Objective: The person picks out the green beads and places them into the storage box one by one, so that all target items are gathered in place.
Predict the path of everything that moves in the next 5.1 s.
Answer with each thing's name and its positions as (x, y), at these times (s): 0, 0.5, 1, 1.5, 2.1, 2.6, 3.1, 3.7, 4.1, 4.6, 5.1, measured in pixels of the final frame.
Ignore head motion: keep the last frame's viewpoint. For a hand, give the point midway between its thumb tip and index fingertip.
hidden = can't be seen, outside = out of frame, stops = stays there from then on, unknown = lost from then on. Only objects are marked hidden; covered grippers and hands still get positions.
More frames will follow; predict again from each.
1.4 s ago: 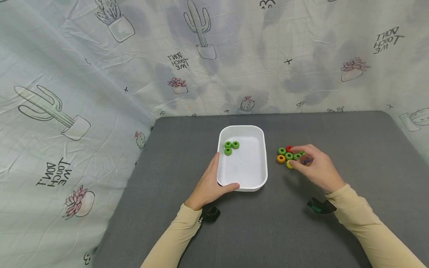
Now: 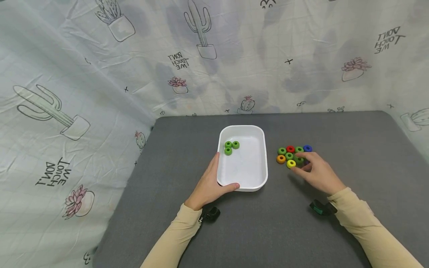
green bead: (299, 160) (302, 172) (301, 175) (299, 175) (295, 174) (293, 172) (290, 169) (275, 159) (264, 151) (248, 143) (240, 141)
right hand: (292, 162) (294, 171) (297, 176) (295, 176) (292, 176) (291, 173) (287, 170) (271, 161) (261, 153) (245, 145) (237, 142)

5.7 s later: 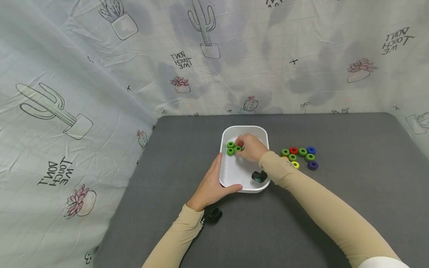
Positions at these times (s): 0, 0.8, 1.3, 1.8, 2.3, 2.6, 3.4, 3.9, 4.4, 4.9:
right hand: (235, 151) (235, 151) (237, 142) (246, 142) (255, 148) (263, 153) (287, 154) (304, 154) (309, 157) (307, 161)

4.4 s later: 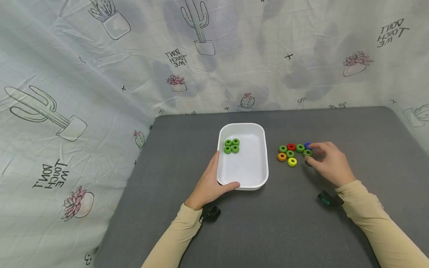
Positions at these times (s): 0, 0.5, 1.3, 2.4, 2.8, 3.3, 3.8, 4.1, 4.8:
green bead: (308, 153) (307, 154) (305, 156) (301, 153) (291, 155) (270, 154) (248, 150) (240, 145) (230, 147)
right hand: (307, 153) (304, 156) (303, 158) (300, 155) (290, 158) (269, 157) (246, 153) (237, 148) (226, 149)

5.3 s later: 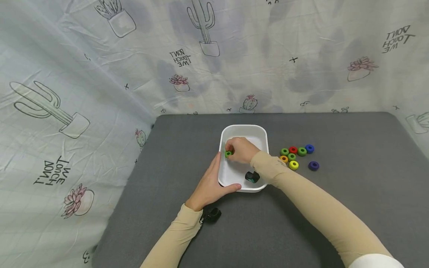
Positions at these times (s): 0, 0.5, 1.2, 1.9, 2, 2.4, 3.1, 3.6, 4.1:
right hand: (225, 156) (226, 156) (233, 150) (251, 147) (253, 148) (268, 147) (292, 145) (301, 148) (300, 150)

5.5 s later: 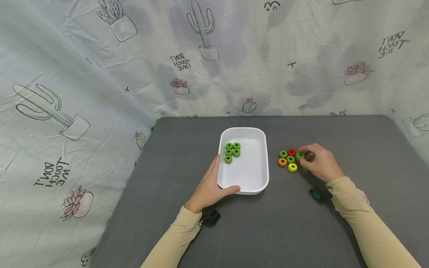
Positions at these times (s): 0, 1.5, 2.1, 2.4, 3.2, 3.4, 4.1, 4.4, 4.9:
green bead: (300, 156) (265, 150) (244, 152) (243, 151) (235, 152) (235, 154) (235, 158) stops
right hand: (298, 156) (262, 152) (240, 154) (239, 152) (232, 154) (231, 156) (232, 158) (232, 158) (230, 161)

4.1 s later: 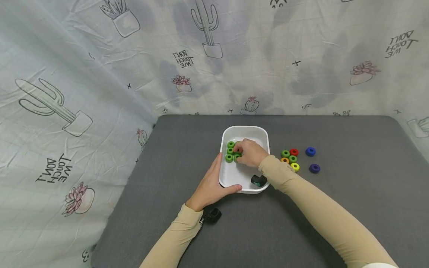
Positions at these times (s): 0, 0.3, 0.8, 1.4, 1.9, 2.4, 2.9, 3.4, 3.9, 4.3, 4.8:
right hand: (234, 157) (234, 157) (231, 160) (235, 150) (253, 145) (274, 147) (290, 151) (292, 159) stops

